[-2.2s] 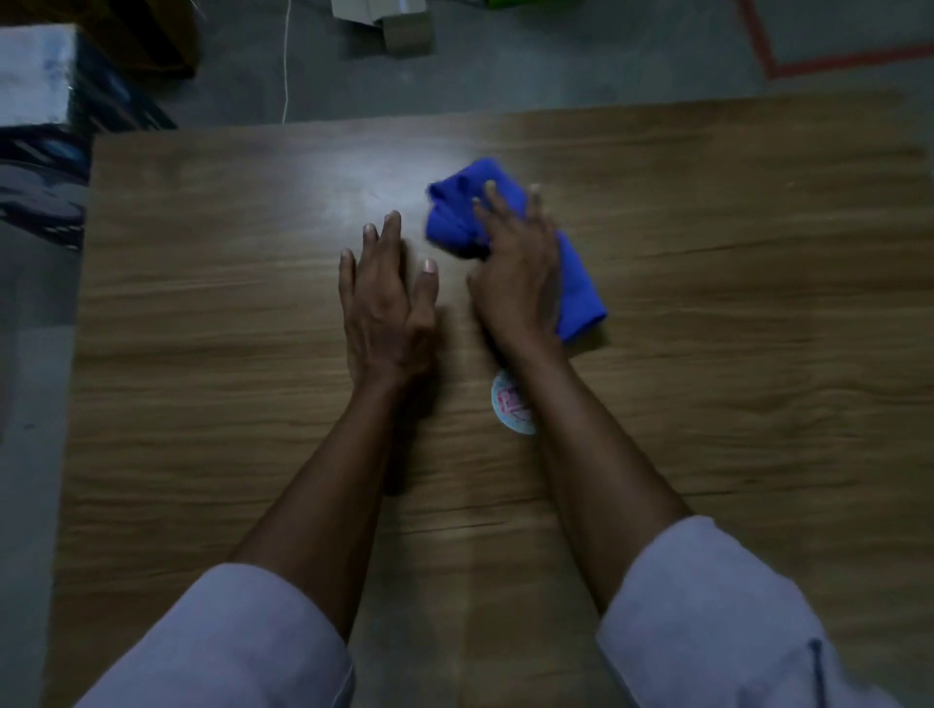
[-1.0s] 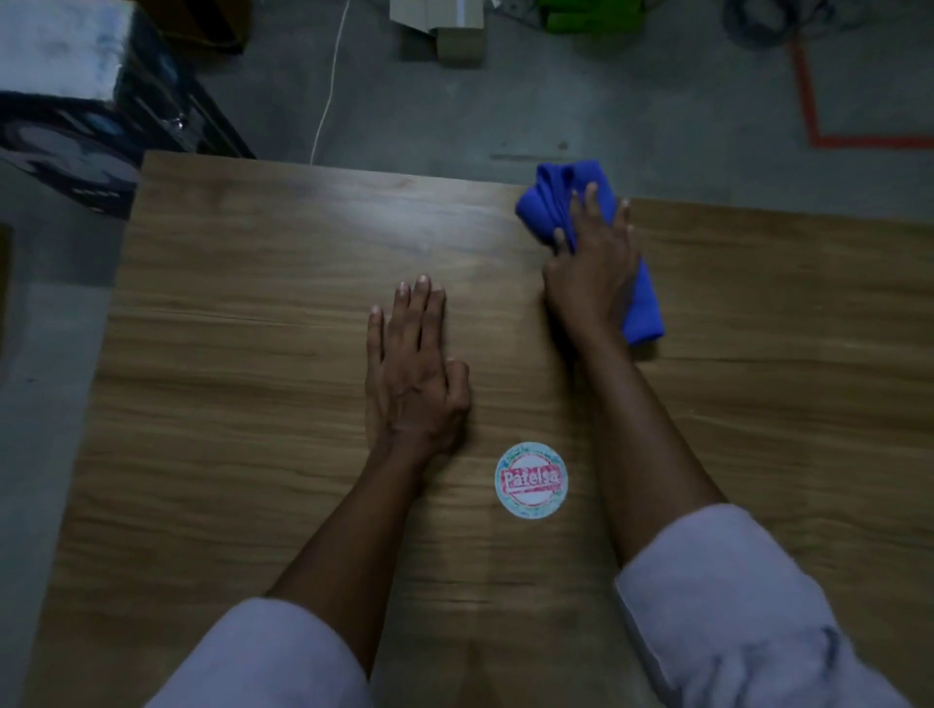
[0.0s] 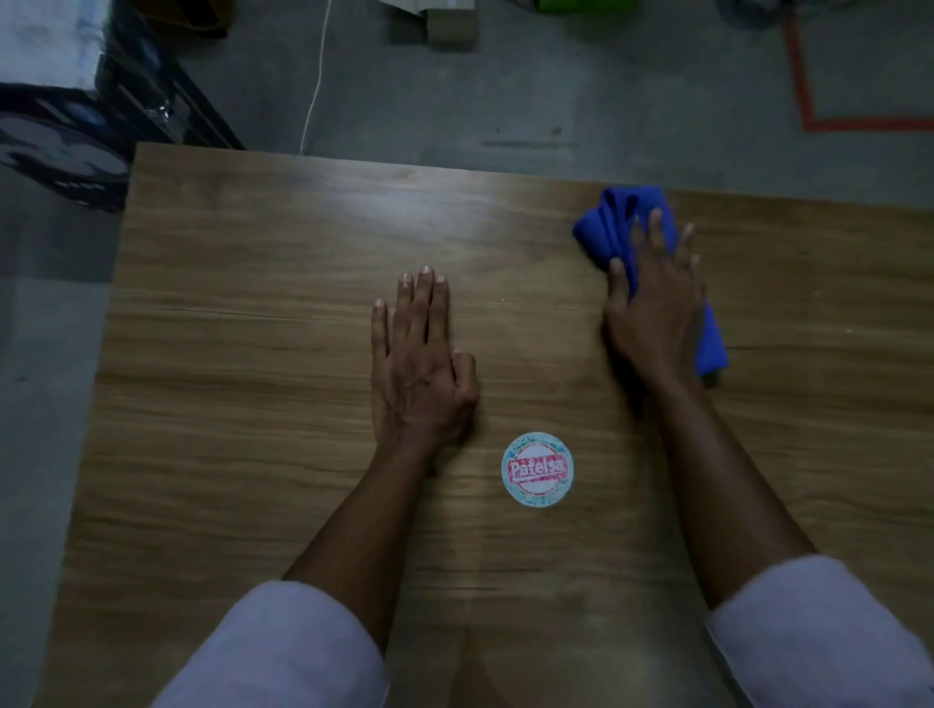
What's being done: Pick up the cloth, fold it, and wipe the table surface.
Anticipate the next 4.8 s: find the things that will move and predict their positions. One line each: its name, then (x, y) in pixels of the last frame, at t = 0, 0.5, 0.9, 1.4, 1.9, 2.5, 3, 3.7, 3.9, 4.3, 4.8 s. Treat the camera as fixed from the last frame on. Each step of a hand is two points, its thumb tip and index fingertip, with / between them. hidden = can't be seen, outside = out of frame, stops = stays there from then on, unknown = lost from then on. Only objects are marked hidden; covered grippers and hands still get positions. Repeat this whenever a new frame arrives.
blue cloth: (652, 276) (574, 348) (544, 341) (588, 331) (625, 433) (625, 651) outside outside (546, 680) outside (490, 653)
left hand: (457, 354)/(433, 279) (446, 348)/(435, 282) (441, 342)/(430, 282) (434, 367)/(420, 296) (402, 565)/(401, 494) outside/(394, 631) outside/(377, 687) (283, 696)/(272, 622) (296, 685)/(273, 616) (297, 685)/(279, 609) (301, 680)/(282, 608)
right hand: (619, 270)/(642, 226) (582, 368)/(538, 312) (532, 370)/(489, 318) (563, 352)/(539, 305) (610, 448)/(587, 394) (623, 661)/(607, 608) outside outside/(441, 706) (510, 670)/(540, 618) outside/(421, 680) (478, 689)/(445, 616)

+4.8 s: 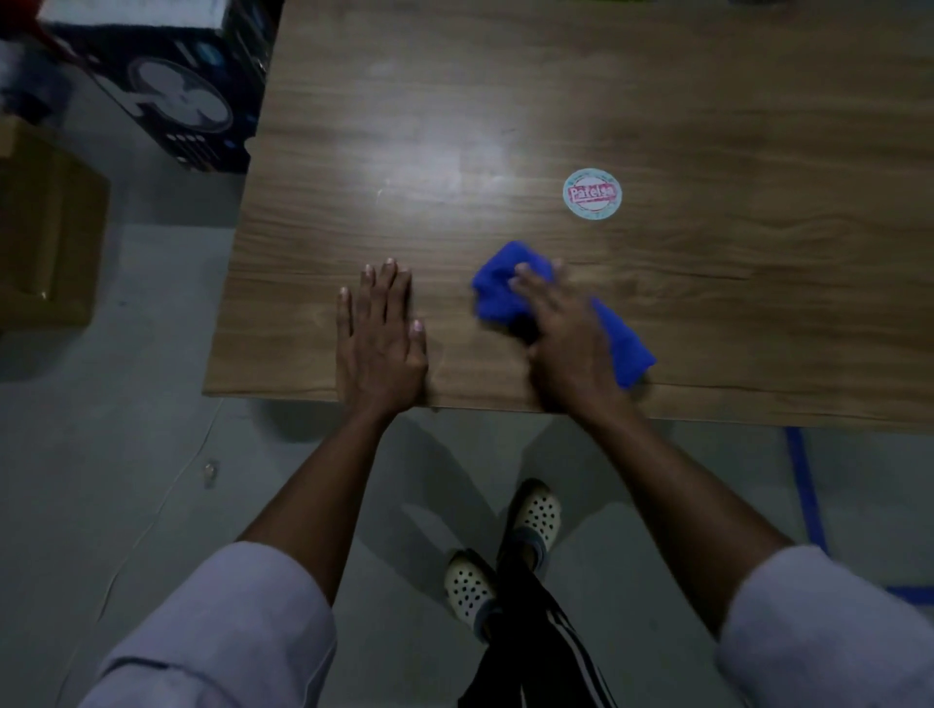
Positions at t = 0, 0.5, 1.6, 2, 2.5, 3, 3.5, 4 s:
blue cloth: (560, 314) (500, 343) (577, 307) (508, 306) (475, 213) (482, 190) (486, 157) (498, 181)
left hand: (412, 323)/(399, 270) (411, 331)/(396, 271) (441, 265)/(448, 222) (427, 252)/(406, 217) (420, 231)/(395, 201) (433, 140)/(400, 119) (439, 145)/(405, 117) (443, 146)/(414, 119)
right hand: (551, 349)/(523, 286) (485, 368)/(458, 325) (550, 325)/(552, 264) (488, 328)/(469, 271) (440, 222)/(438, 177) (450, 203)/(451, 156) (458, 170)/(459, 126) (480, 205)/(472, 147)

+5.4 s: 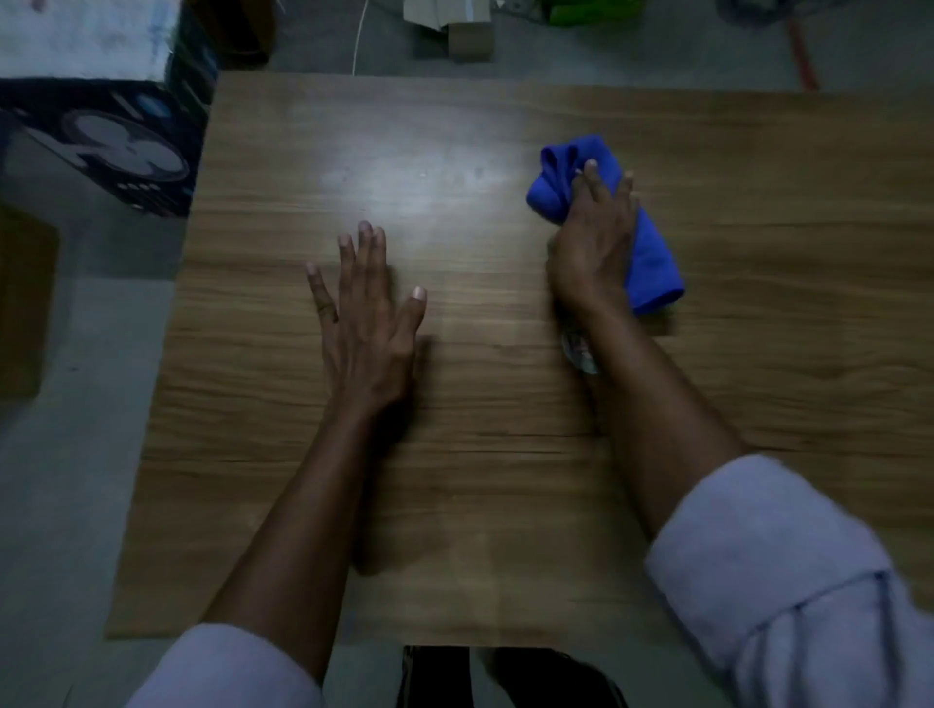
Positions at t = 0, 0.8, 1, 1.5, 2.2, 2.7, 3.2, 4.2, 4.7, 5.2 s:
blue cloth: (604, 222) (486, 211) (481, 264) (459, 213) (498, 192) (521, 153) (572, 199) (527, 120) (566, 191) (512, 472)
left hand: (413, 290)/(371, 232) (401, 209)/(377, 167) (376, 208)/(351, 179) (414, 194)/(358, 145) (421, 205)/(377, 156) (433, 207)/(391, 157) (431, 207)/(390, 155) (405, 193)/(375, 153) (386, 293)/(375, 244) (380, 475)/(358, 416)
right hand: (586, 226)/(598, 161) (448, 206)/(459, 158) (457, 275)/(441, 227) (417, 219)/(407, 180) (473, 216)/(451, 159) (501, 179)/(475, 119) (528, 206)/(531, 164) (483, 129)/(480, 88) (536, 206)/(527, 166) (499, 503)/(448, 462)

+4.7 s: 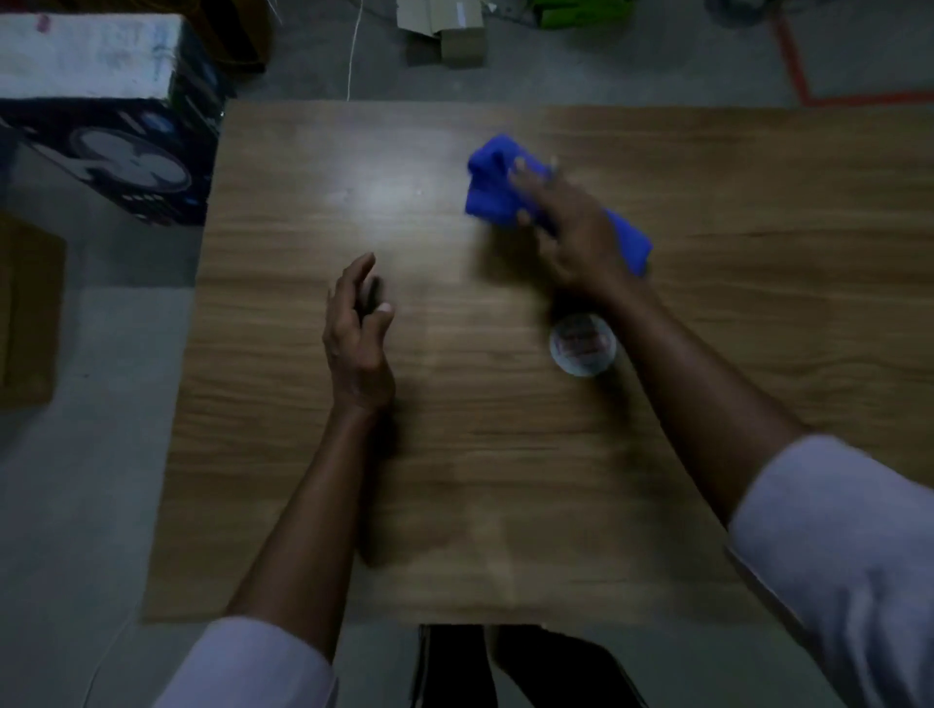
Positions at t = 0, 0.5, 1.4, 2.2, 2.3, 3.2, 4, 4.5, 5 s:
blue cloth: (552, 209) (505, 467) (492, 690) (531, 540) (552, 497) (549, 332) (531, 290) (554, 327) (495, 502)
left hand: (388, 307)/(377, 261) (386, 472)/(364, 419) (398, 592)/(406, 531) (368, 534)/(379, 487) (392, 485)/(399, 446) (407, 315)/(394, 278) (425, 330)/(408, 281) (411, 358)/(407, 308) (372, 461)/(363, 400)
right hand: (524, 223)/(515, 185) (493, 495)/(448, 459) (486, 694)/(453, 636) (505, 516)/(527, 475) (501, 471)/(529, 430) (523, 353)/(514, 287) (507, 309)/(497, 249) (510, 314)/(538, 273) (457, 523)/(451, 456)

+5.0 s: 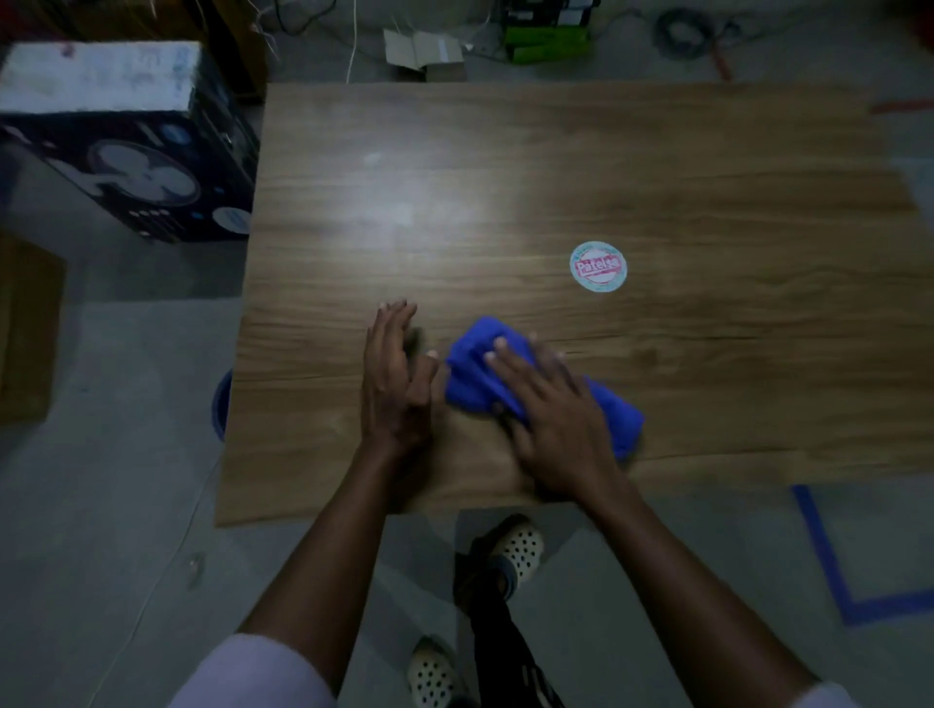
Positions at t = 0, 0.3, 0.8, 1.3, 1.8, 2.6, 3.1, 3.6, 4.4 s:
blue cloth: (539, 391) (501, 366) (557, 441) (562, 450) (437, 449) (431, 283) (431, 283) (528, 376) (425, 332)
left hand: (431, 352)/(414, 312) (408, 425)/(393, 373) (354, 456)/(328, 399) (338, 459)/(321, 400) (348, 445)/(345, 404) (362, 359)/(339, 323) (359, 361)/(335, 333) (350, 357)/(321, 324) (362, 336)/(327, 307)
right hand: (505, 415)/(495, 356) (457, 367)/(478, 318) (506, 420)/(546, 384) (515, 442)/(539, 404) (394, 464)/(394, 415) (387, 286)/(392, 250) (393, 283)/(396, 247) (478, 366)/(505, 325) (388, 352)/(381, 305)

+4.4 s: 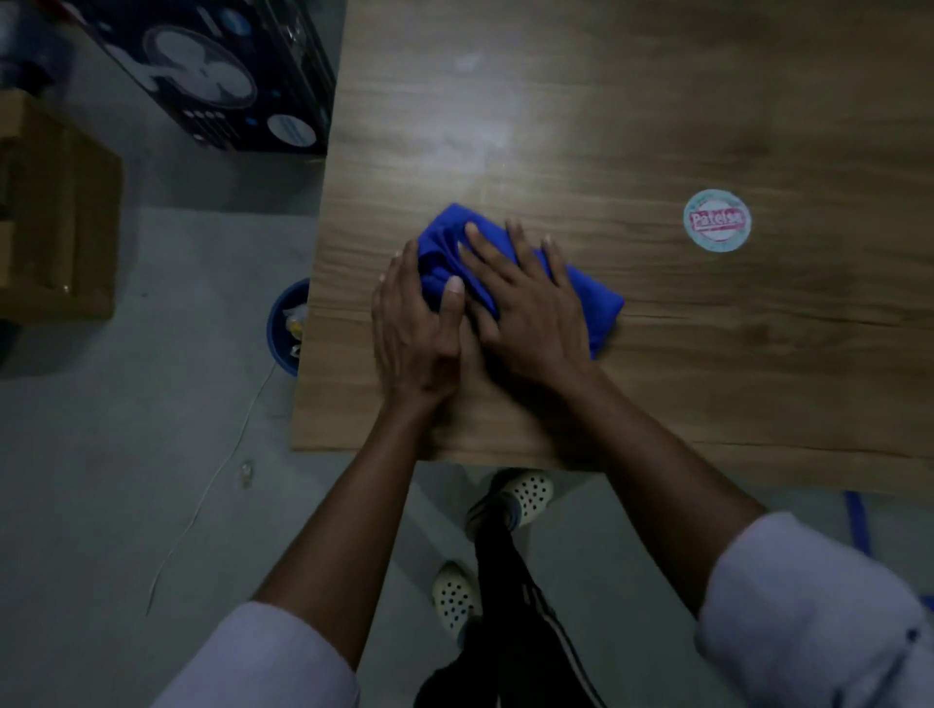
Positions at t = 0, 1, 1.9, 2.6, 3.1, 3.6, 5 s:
blue cloth: (514, 280) (549, 201) (602, 73) (544, 109) (587, 78) (568, 112) (691, 45)
left hand: (455, 280)/(412, 242) (474, 101)/(449, 86) (470, 56)/(441, 36) (473, 54)/(440, 43) (510, 62)/(467, 24) (514, 89)/(474, 46) (507, 71)/(465, 37)
right hand: (472, 299)/(468, 245) (499, 211)/(501, 165) (559, 81)/(570, 39) (511, 118)/(521, 57) (560, 98)/(565, 39) (540, 123)/(538, 76) (660, 34)/(683, 6)

